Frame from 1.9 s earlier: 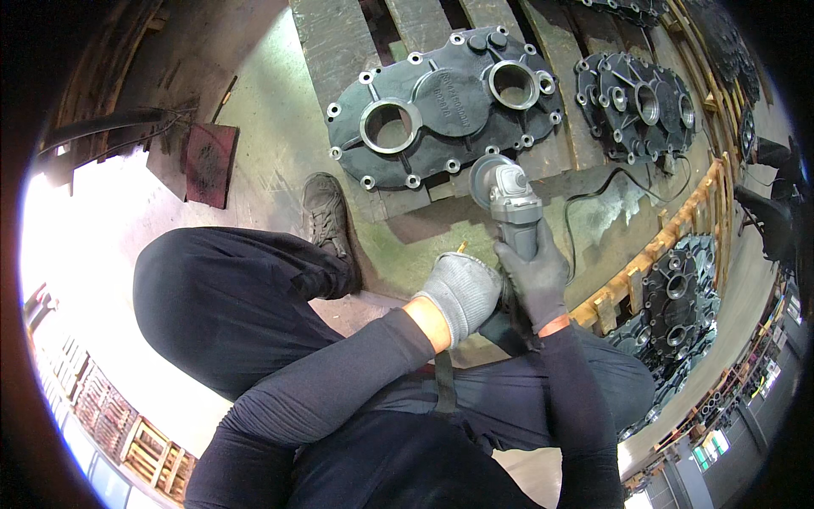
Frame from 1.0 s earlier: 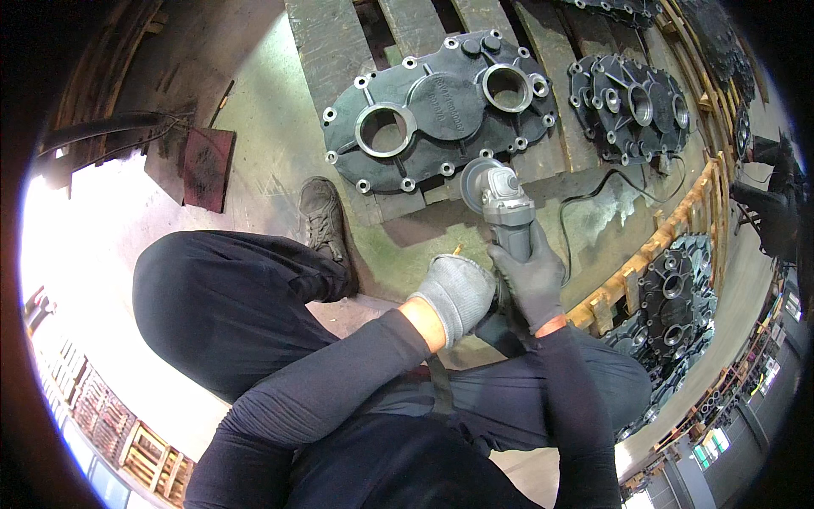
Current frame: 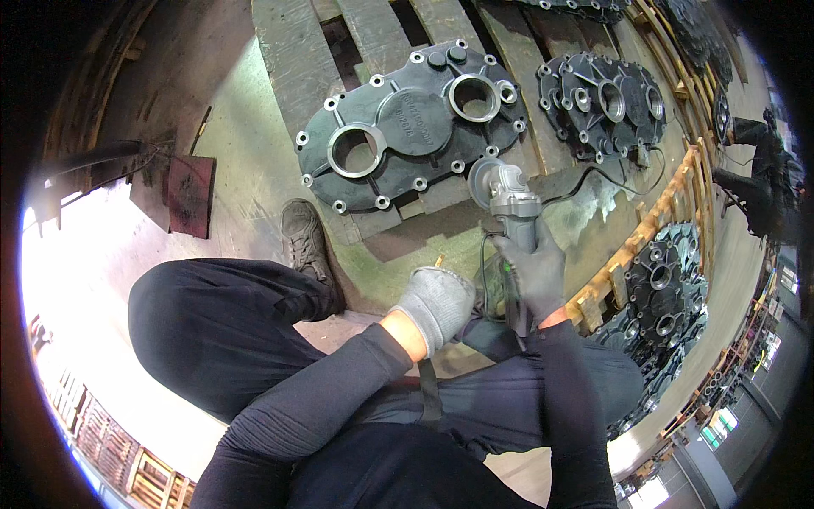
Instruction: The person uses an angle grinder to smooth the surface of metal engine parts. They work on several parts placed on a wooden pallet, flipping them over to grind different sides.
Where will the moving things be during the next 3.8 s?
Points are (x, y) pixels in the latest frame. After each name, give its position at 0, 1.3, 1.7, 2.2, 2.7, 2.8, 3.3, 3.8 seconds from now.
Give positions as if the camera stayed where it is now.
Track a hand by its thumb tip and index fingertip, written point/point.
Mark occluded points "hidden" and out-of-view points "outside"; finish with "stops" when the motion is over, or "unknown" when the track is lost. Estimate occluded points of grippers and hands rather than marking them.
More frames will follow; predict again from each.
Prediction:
grey corded angle grinder: (519, 234) (551, 208) (543, 207) (540, 210) (585, 219) (624, 222) (693, 263) (681, 262)
left hand: (457, 301)/(452, 299) (463, 298)/(456, 295) (462, 296)/(456, 295) (463, 297)/(458, 296) (468, 280)/(461, 279) (479, 257)/(475, 248) (509, 157)/(515, 132) (411, 216)/(416, 173)
right hand: (500, 238)/(516, 219) (535, 198)/(551, 189) (528, 197)/(544, 189) (528, 199)/(541, 191) (592, 201)/(590, 195) (645, 201)/(626, 196) (724, 249)/(702, 226) (710, 245)/(688, 219)

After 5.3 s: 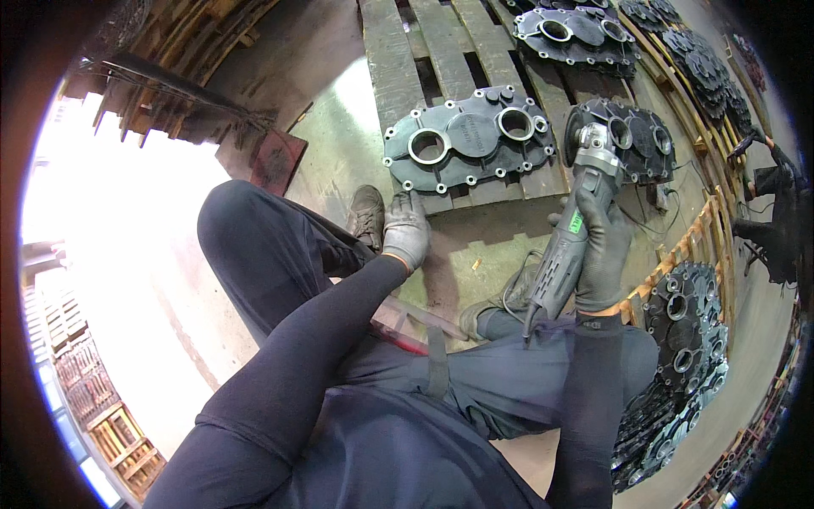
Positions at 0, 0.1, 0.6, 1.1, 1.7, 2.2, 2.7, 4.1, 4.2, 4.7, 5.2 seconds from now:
grey corded angle grinder: (579, 219) (582, 221) (589, 217) (581, 213) (627, 208) (611, 199) (609, 202) (587, 197) (574, 187) (552, 161) (542, 147)
dark oval metal gearbox cover: (469, 140) (469, 140) (469, 140) (464, 137) (470, 119) (464, 107) (442, 80) (466, 144) stops
left hand: (417, 219)/(411, 192) (430, 216)/(425, 190) (461, 171)/(472, 145) (460, 168)/(466, 140) (422, 152)/(445, 108) (420, 128)/(445, 92) (449, 75)/(433, 61) (487, 115)/(484, 112) (492, 194)/(493, 188) (482, 294)/(490, 284) (471, 294)/(494, 286)
right hand: (584, 193)/(581, 194) (586, 197)/(583, 197) (592, 198)/(591, 198) (586, 193)/(584, 192) (641, 198)/(617, 197) (627, 187)/(601, 188) (622, 187)/(601, 190) (590, 178)/(586, 181) (571, 166)/(574, 169) (538, 148)/(552, 150) (525, 134)/(538, 135)

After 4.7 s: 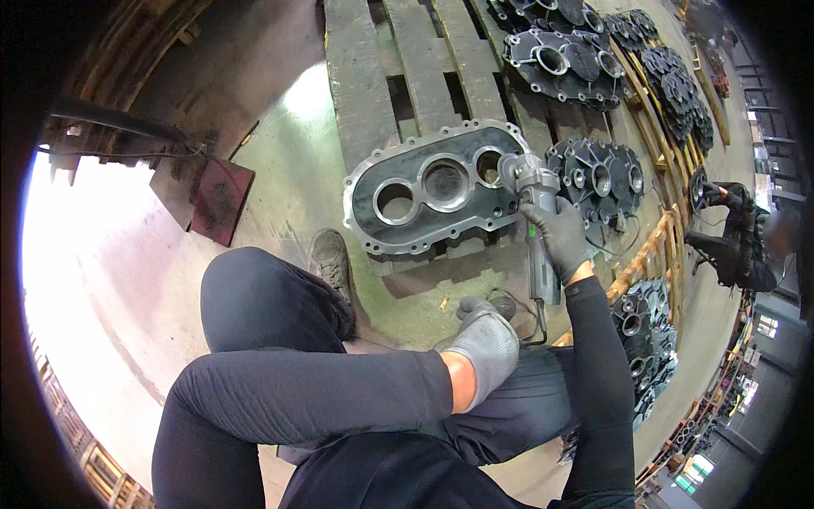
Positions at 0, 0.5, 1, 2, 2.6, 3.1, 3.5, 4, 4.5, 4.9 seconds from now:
grey corded angle grinder: (538, 219) (530, 204) (512, 204) (475, 203) (477, 223) (454, 212) (430, 220) (453, 236) (440, 230) (445, 234)
left hand: (471, 365)/(476, 350) (460, 363)/(478, 349) (474, 364)/(480, 349) (482, 359)/(487, 343) (479, 365)/(491, 346) (479, 353)/(491, 325) (485, 360)/(497, 331) (482, 364)/(496, 333) (484, 364)/(498, 332) (497, 358)/(503, 335)
right hand: (527, 207)/(537, 203) (515, 191)/(525, 186) (495, 197)/(510, 187) (455, 202)/(471, 181) (457, 230)/(473, 195) (436, 220)/(449, 194) (417, 235)/(428, 198) (457, 258)/(447, 205) (440, 251)/(430, 192) (446, 253)/(435, 197)

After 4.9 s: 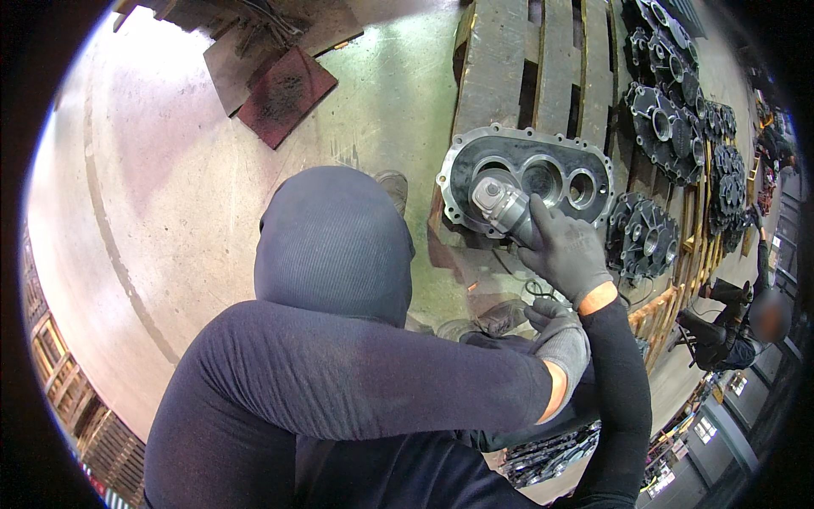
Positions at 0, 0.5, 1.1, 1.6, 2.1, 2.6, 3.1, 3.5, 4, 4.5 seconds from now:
grey corded angle grinder: (532, 234) (555, 239) (571, 240) (568, 246) (580, 257) (598, 247) (604, 254) (621, 237) (607, 235) (600, 255)
left hand: (530, 363)/(539, 343) (521, 362)/(529, 346) (520, 364)/(529, 349) (518, 364)/(528, 349) (509, 358)/(521, 348) (527, 361)/(530, 346) (499, 356)/(513, 352) (499, 356)/(513, 348) (510, 370)/(517, 358) (522, 367)/(527, 357)
right hand: (524, 251)/(538, 196) (549, 258)/(562, 203) (564, 263)/(581, 211) (564, 267)/(579, 217) (577, 276)/(592, 231) (592, 266)/(611, 221) (597, 273)/(617, 232) (614, 253)/(634, 223) (601, 228)/(610, 215) (599, 239)/(596, 236)

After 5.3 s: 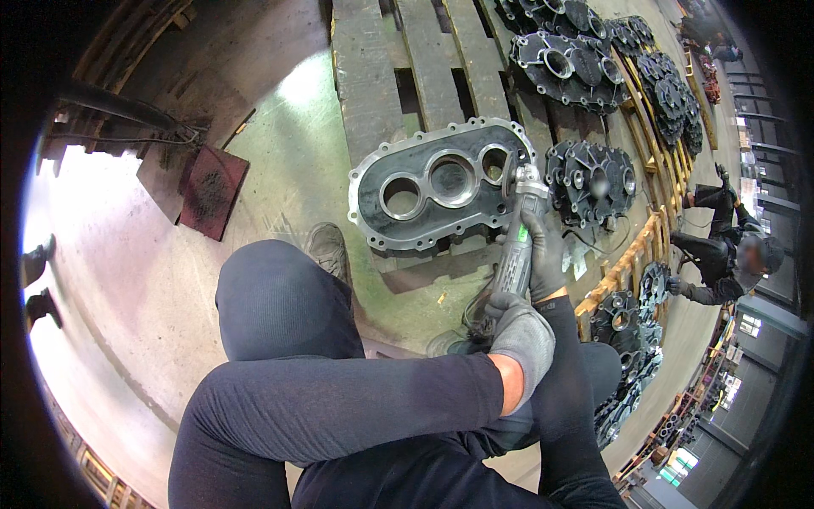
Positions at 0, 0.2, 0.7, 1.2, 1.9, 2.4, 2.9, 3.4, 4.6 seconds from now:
grey corded angle grinder: (521, 232) (510, 241) (548, 237) (545, 201) (507, 183) (467, 188) (427, 208) (414, 251) (472, 284)
left hand: (499, 344)/(499, 332) (500, 357)/(503, 345) (500, 371)/(507, 353) (494, 363)/(501, 351) (493, 358)/(504, 345) (545, 368)/(547, 356) (574, 370)/(576, 358) (560, 373)/(562, 360) (540, 376)/(540, 371)
right hand: (525, 212)/(517, 215) (521, 222)/(505, 220) (535, 226)/(563, 218) (531, 192)/(557, 184) (486, 177)/(516, 156) (444, 192)/(469, 155) (410, 218)/(430, 172) (399, 269)/(414, 217) (458, 300)/(479, 257)

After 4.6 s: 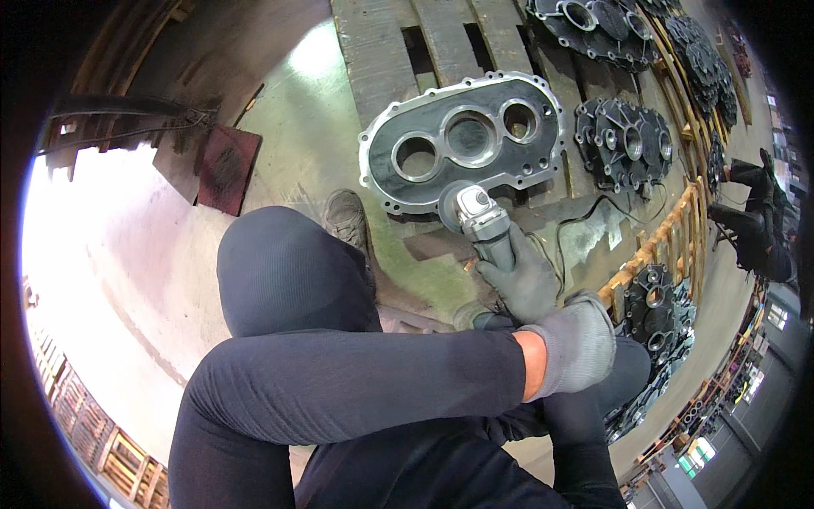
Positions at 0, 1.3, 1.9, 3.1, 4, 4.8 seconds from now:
grey corded angle grinder: (499, 252) (559, 232) (574, 206) (612, 253) (582, 186) (582, 143)
left hand: (566, 358)/(567, 352) (570, 346)/(568, 334) (575, 348)/(572, 339) (489, 255)/(487, 243) (507, 321)/(502, 313) (516, 333)/(519, 320)
right hand: (483, 269)/(506, 224) (543, 237)/(566, 215) (557, 198)/(581, 182) (627, 229)/(609, 228) (587, 163)/(576, 171) (571, 115)/(575, 122)

